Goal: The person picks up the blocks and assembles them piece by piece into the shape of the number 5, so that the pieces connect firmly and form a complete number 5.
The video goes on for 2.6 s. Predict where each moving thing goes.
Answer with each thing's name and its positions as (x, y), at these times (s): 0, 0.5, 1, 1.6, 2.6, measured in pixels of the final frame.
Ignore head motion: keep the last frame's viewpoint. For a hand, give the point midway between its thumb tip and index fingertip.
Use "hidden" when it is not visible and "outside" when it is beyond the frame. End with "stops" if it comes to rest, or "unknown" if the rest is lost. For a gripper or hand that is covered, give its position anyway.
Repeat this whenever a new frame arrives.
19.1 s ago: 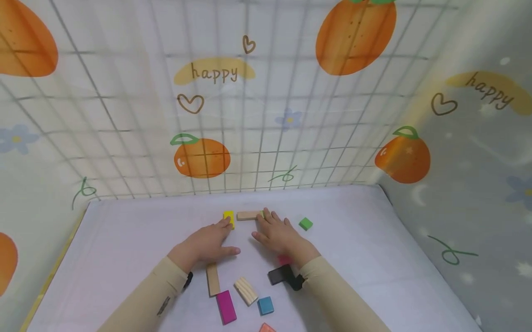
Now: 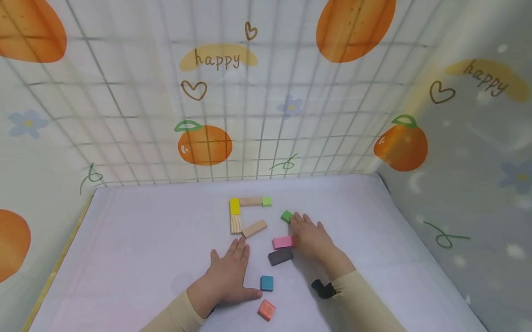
dark green square block: (287, 217) (275, 224) stops
right hand: (309, 223) (295, 229) (292, 230) (293, 241) (301, 248)

